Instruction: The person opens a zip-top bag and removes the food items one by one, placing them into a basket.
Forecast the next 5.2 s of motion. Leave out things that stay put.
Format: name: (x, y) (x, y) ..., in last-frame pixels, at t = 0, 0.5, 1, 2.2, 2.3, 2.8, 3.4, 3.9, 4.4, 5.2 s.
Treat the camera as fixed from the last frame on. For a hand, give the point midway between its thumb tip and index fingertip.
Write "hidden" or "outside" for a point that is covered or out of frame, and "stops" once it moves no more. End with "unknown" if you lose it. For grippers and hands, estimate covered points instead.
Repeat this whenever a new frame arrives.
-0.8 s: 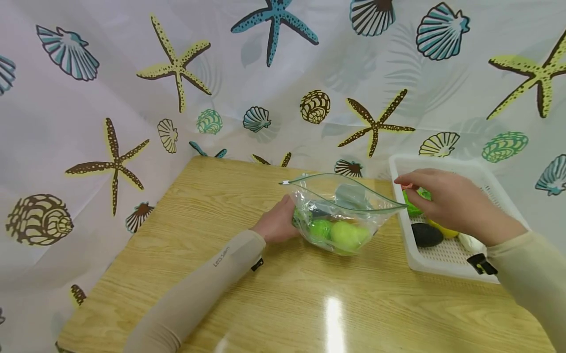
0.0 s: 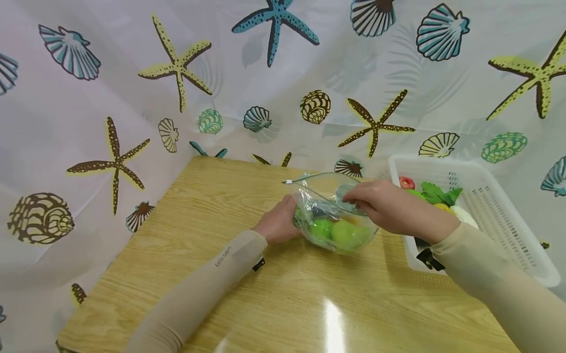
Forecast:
yellow-green pear: (349, 234) (349, 234) (349, 234) (341, 237) (341, 236) (340, 227) (345, 211) (364, 201) (407, 188) (447, 217)
right hand: (347, 202) (338, 220) (338, 224) (342, 232) (341, 233) (336, 225) (339, 210) (361, 200) (403, 189) (437, 214)

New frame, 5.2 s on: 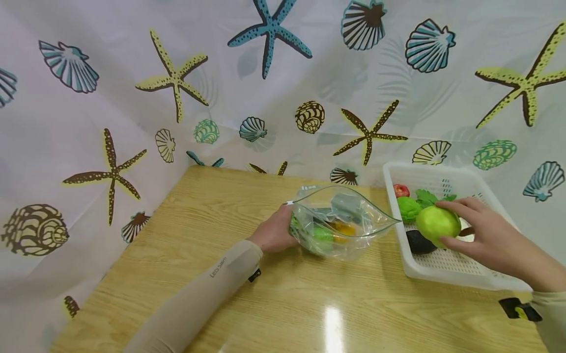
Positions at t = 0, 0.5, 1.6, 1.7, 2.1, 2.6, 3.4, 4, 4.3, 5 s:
clear zip-top bag: (341, 222) (341, 222) (341, 223) (341, 223) (340, 222) (337, 221) (331, 222) (331, 224) stops
yellow-green pear: (438, 225) (450, 250) (446, 259) stops
right hand: (431, 221) (438, 239) (433, 246) (430, 245) (403, 227) (368, 209) (324, 230) (321, 236) stops

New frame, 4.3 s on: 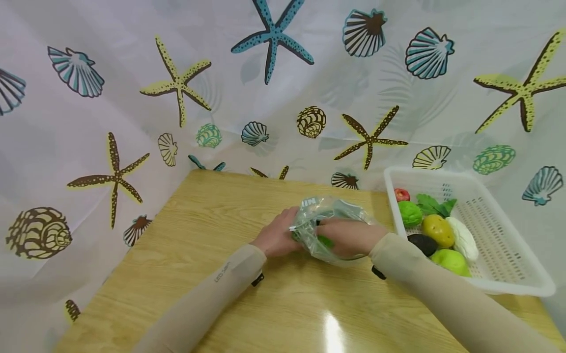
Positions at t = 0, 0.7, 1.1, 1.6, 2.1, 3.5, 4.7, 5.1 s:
bumpy green cabbage: (325, 242) (326, 239) (328, 231) (339, 222) (375, 201) (417, 221) stops
left hand: (308, 222) (309, 224) (308, 225) (311, 230) (306, 235) (306, 237) (307, 237) (308, 229)
right hand: (323, 239) (321, 237) (324, 229) (337, 217) (373, 199) (409, 213) (348, 226) (338, 239)

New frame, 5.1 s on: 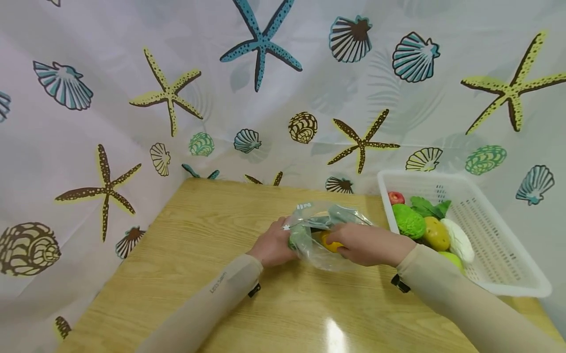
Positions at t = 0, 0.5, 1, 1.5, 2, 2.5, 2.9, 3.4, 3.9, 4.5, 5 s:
clear zip-top bag: (326, 235) (330, 233) (333, 229) (334, 228) (330, 223) (329, 223) (328, 226) (322, 226) (328, 227) stops
long dark eggplant: (319, 231) (319, 231) (323, 221) (325, 217) (325, 213) (326, 217) (327, 219) (329, 219) (360, 212) (457, 183) (456, 194)
right hand: (332, 244) (338, 239) (336, 223) (337, 221) (337, 213) (338, 214) (336, 221) (339, 217) (372, 204) (470, 166) (459, 185)

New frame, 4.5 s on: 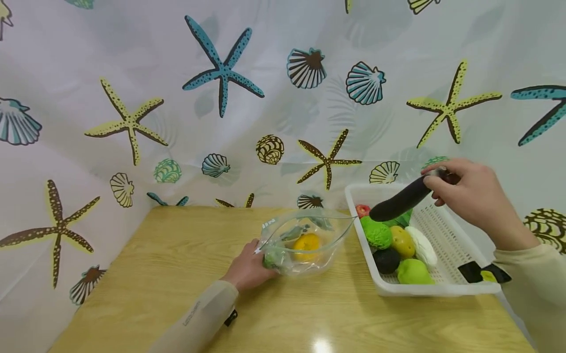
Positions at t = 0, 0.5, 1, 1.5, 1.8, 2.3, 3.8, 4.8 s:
long dark eggplant: (404, 199) (412, 205) (403, 216) (396, 222) stops
small yellow-orange pumpkin: (307, 246) (307, 246) (307, 246) (307, 246) (307, 246) (307, 246) (299, 250) (295, 239)
right hand: (420, 179) (416, 195) (412, 208) (390, 210) (350, 215) (306, 235) (310, 242) (297, 233)

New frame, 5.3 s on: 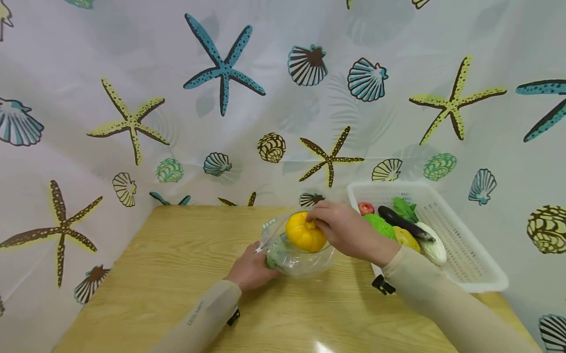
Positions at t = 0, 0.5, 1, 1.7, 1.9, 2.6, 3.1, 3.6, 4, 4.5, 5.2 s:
small yellow-orange pumpkin: (306, 231) (358, 220) (419, 236) (448, 259) (447, 260) stops
right hand: (311, 221) (362, 210) (416, 223) (442, 247) (438, 249) (351, 235) (305, 236) (292, 243) (287, 250) stops

